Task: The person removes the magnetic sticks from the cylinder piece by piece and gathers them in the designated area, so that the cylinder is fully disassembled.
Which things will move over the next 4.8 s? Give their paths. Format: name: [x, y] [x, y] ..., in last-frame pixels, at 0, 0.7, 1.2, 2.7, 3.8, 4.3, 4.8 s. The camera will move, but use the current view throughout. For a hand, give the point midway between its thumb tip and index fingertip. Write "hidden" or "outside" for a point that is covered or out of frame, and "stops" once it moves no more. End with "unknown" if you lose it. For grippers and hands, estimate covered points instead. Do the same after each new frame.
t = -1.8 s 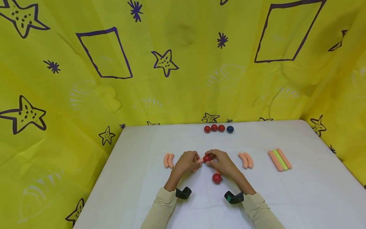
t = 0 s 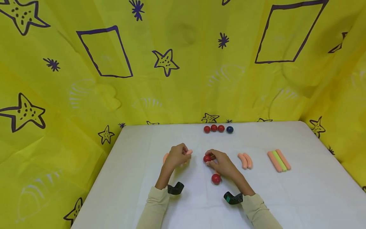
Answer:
curved peach magnetic stick: [188, 153] [158, 157] [157, 160] [161, 161] stops
red magnetic ball: [207, 158] [207, 159] [207, 159] [207, 159] [202, 161] [201, 162] [196, 158]
red magnetic ball: [216, 179] [216, 179] [216, 179] [216, 179] [220, 174] stops
left hand: [192, 154] [161, 154] [160, 155] [163, 153] [205, 161] [206, 161] [200, 159]

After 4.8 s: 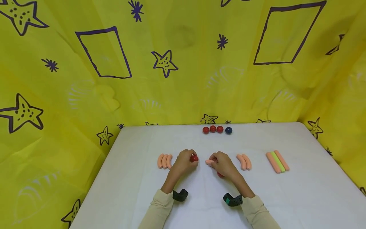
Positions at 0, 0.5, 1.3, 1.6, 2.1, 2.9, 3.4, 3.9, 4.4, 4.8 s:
red magnetic ball: [194, 158] [194, 156] [198, 135] [198, 132] stops
red magnetic ball: [220, 174] [220, 174] [220, 174] [219, 174] [219, 174] [219, 174] [219, 174] [215, 174] [207, 167] [206, 161]
left hand: [199, 160] [199, 157] [203, 137] [201, 133] [202, 131] [201, 133] [201, 134] [199, 134] [204, 151] [206, 158]
right hand: [212, 163] [211, 162] [211, 162] [211, 162] [212, 161] [212, 162] [212, 162] [213, 161] [218, 157] [220, 156]

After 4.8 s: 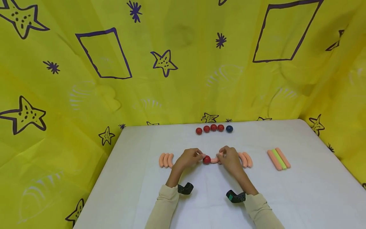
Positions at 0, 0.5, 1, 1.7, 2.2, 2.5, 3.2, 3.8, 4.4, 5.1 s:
red magnetic ball: [206, 160] [205, 158] [203, 158] [204, 159] [204, 159] [204, 159] [197, 156] [193, 141] [191, 131] [191, 131]
left hand: [207, 157] [208, 157] [208, 158] [209, 161] [209, 161] [209, 161] [202, 158] [198, 143] [195, 131] [195, 130]
right hand: [221, 154] [220, 154] [219, 156] [213, 158] stops

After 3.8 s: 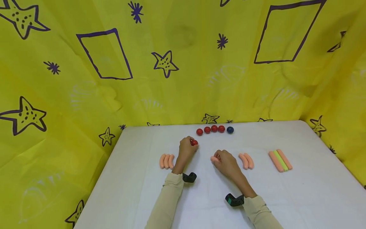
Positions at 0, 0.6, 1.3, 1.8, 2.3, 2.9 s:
curved peach magnetic stick: [214, 159] [214, 160] [215, 160] [214, 159] [216, 158] [224, 157]
red magnetic ball: [194, 142] [192, 132] stops
left hand: [199, 144] [196, 132] [195, 131] [196, 132] [195, 134] [202, 161]
right hand: [215, 160] [215, 160] [215, 159] [216, 159] [218, 158] [228, 159]

